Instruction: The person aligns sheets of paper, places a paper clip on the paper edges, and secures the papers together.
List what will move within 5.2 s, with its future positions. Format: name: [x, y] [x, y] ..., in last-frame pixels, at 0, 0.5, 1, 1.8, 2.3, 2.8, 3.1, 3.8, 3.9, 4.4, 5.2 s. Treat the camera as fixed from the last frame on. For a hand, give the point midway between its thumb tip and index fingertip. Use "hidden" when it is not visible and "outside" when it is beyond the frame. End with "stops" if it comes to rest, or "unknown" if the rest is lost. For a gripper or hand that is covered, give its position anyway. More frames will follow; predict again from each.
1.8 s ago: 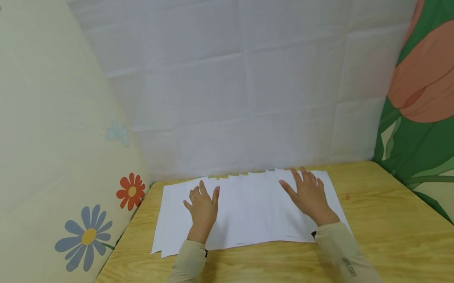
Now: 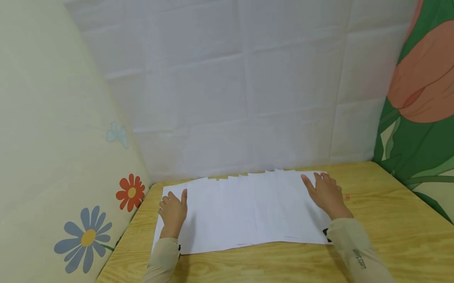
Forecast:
left hand: [177, 194] [174, 197] [172, 202] [169, 206] [168, 209] [165, 210] stops
right hand: [313, 176] [317, 180] [318, 183] [324, 188] unknown

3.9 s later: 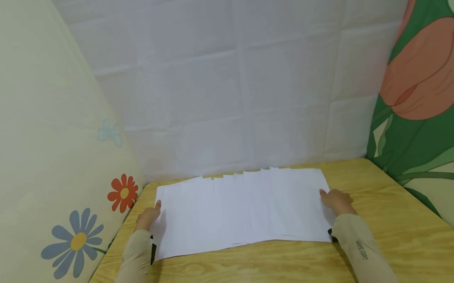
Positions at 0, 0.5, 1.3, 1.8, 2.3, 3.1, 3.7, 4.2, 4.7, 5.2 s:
left hand: [155, 211] [155, 210] [157, 209] [158, 209] [159, 209] [161, 208] [166, 209] [170, 207] [171, 206] [173, 206]
right hand: [334, 197] [332, 195] [329, 195] [329, 195] [329, 195] [326, 193] [325, 193] stops

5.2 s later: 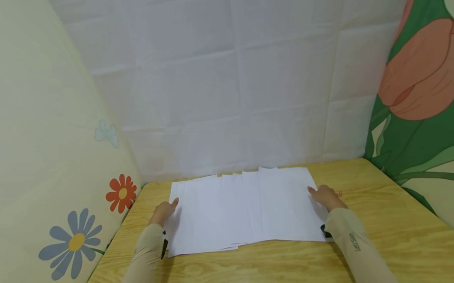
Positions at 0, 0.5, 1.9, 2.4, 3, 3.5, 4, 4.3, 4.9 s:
left hand: [172, 206] [174, 205] [180, 204] [183, 203] [186, 203] [188, 203] [191, 202] [192, 202] [195, 202]
right hand: [320, 193] [318, 192] [314, 193] [312, 193] [308, 195] [306, 195] [304, 195] stops

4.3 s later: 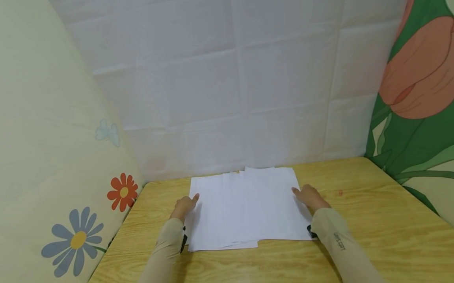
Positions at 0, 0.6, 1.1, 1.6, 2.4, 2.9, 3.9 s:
left hand: [193, 201] [196, 201] [197, 201] [199, 200] [203, 200] [205, 200] [207, 200]
right hand: [303, 194] [301, 195] [300, 195] [298, 196] [297, 195] [297, 195] [293, 196]

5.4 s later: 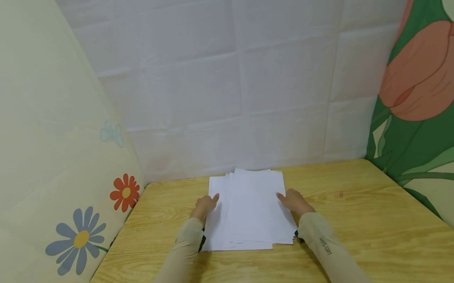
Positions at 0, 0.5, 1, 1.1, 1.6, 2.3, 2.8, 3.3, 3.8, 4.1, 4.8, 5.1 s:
left hand: [214, 200] [218, 200] [221, 200] [221, 200] [223, 201] [227, 201] [221, 196] [221, 195] [220, 195] [219, 194] [223, 202] [225, 206]

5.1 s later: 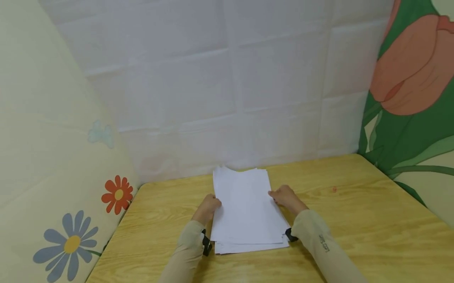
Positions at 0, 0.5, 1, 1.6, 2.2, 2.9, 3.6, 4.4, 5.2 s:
stack of white paper sheets: [245, 208] [245, 204] [246, 202] [245, 191] [242, 169] [243, 165] [244, 168] stops
left hand: [220, 205] [222, 203] [222, 201] [220, 193] [217, 178] [218, 175] [218, 177] [222, 180] [223, 178]
right hand: [274, 199] [276, 200] [277, 199] [275, 184] [277, 168] [277, 169] [277, 169] [275, 171] [274, 172]

